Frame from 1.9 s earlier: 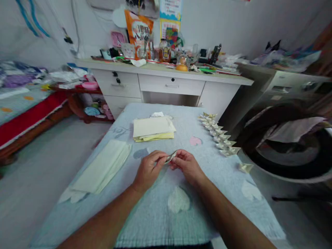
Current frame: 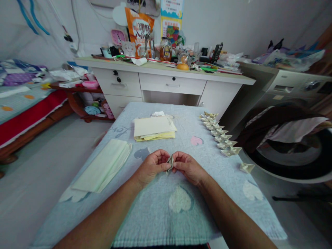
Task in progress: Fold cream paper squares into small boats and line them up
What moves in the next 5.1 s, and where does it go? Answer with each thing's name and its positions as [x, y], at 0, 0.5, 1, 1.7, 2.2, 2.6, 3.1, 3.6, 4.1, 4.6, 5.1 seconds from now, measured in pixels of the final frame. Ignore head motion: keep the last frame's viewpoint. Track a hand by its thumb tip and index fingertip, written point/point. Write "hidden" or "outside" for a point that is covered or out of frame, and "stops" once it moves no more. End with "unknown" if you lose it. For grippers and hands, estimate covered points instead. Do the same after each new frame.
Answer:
left hand: [172, 166]/[169, 159] [172, 166]/[171, 159] [170, 162]/[169, 159] [169, 161]/[171, 161] [168, 161]/[170, 163] [169, 161]/[170, 162] [169, 161]/[171, 162] [170, 161]/[172, 163] [167, 161]/[172, 157] stops

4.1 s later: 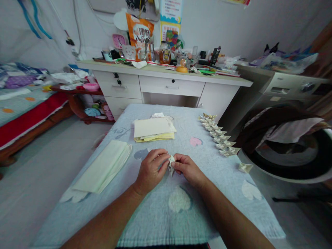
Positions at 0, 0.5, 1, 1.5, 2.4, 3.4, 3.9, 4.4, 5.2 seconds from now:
cream paper boat: [171, 163] [171, 166] [171, 166] [172, 164] [174, 157] [174, 161] [175, 159] [195, 151] [238, 159]
left hand: [166, 161]/[171, 157] [167, 162]/[172, 160] [167, 162]/[172, 161] [167, 161]/[168, 151] [166, 164]/[173, 159] [165, 163]/[172, 161] [165, 165]/[171, 154] [165, 164]/[167, 148] [165, 164]/[167, 149]
right hand: [171, 164]/[174, 167] [170, 167]/[173, 168] [169, 167]/[173, 169] [172, 164]/[174, 167] [179, 158]/[179, 151] [180, 164]/[176, 160] [187, 160]/[181, 155] [208, 153]/[203, 153] [244, 160]/[239, 160]

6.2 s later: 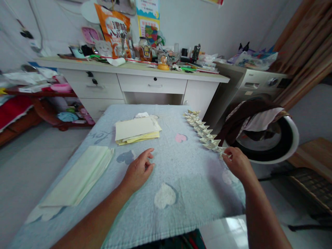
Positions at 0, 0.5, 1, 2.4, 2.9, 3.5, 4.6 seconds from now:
cream paper square with writing: hidden hidden hidden [134, 140] [129, 138] [130, 140] [152, 147]
left hand: [152, 164]/[153, 151] [152, 165]/[153, 151] [151, 164]/[155, 155] [128, 144]/[122, 133] [130, 144]/[120, 132] [130, 145]/[119, 132] [130, 151]/[124, 135]
right hand: [224, 155]/[225, 155] [222, 158]/[221, 159] [218, 154]/[219, 154] [143, 139]/[139, 136] [133, 139]/[131, 136] [132, 138]/[133, 138] [167, 154]/[160, 154]

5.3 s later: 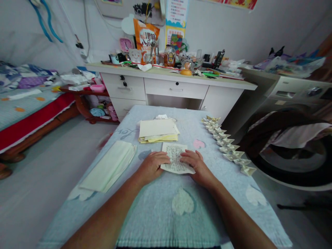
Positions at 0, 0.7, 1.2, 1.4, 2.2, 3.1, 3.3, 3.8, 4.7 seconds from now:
left hand: [163, 167]/[172, 165] [165, 160]/[161, 143] [166, 160]/[164, 148] [167, 162]/[164, 147] [165, 165]/[169, 158] [165, 164]/[166, 158] [165, 164]/[166, 158] [164, 163]/[165, 157] [166, 164]/[172, 159]
right hand: [187, 170]/[180, 162] [186, 160]/[188, 149] [185, 160]/[188, 149] [186, 159]/[188, 149] [186, 161]/[186, 157] stops

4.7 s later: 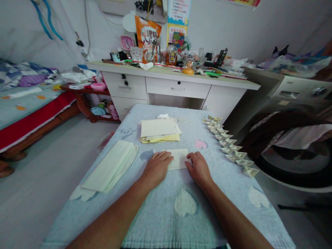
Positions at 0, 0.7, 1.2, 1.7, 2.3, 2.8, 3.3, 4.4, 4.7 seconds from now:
left hand: [167, 164]/[174, 159] [166, 167]/[174, 159] [164, 168]/[173, 158] [164, 168]/[172, 158] [167, 168]/[175, 165] [167, 162]/[162, 154] [169, 157]/[166, 147] [169, 154]/[169, 155] [168, 154]/[168, 155]
right hand: [187, 162]/[187, 158] [170, 166]/[181, 160] [180, 166]/[188, 153] [199, 165]/[201, 148] [182, 159]/[189, 150] [185, 161]/[187, 152] [188, 155]/[192, 145] [191, 153]/[193, 159] [190, 153]/[191, 159]

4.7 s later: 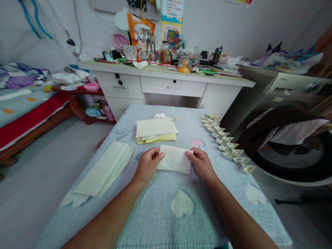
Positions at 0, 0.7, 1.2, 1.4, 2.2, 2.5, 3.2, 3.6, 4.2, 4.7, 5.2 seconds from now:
cream paper square with writing: [174, 159] [174, 160] [174, 163] [174, 163] [171, 161] [171, 161] [172, 165] [171, 166] [176, 156] [172, 155] [170, 151]
left hand: [164, 154]/[164, 155] [165, 155]/[164, 155] [164, 158]/[167, 155] [164, 159]/[166, 158] [163, 167]/[168, 156] [158, 168]/[167, 156] [154, 169]/[166, 157] unknown
right hand: [186, 153]/[188, 158] [185, 153]/[186, 159] [184, 156]/[186, 160] [183, 159]/[185, 159] [166, 166]/[177, 159] [167, 169]/[176, 155] [189, 172]/[187, 150] [175, 160]/[177, 156] [183, 151]/[187, 153] [181, 154]/[184, 149] [173, 172]/[168, 163]

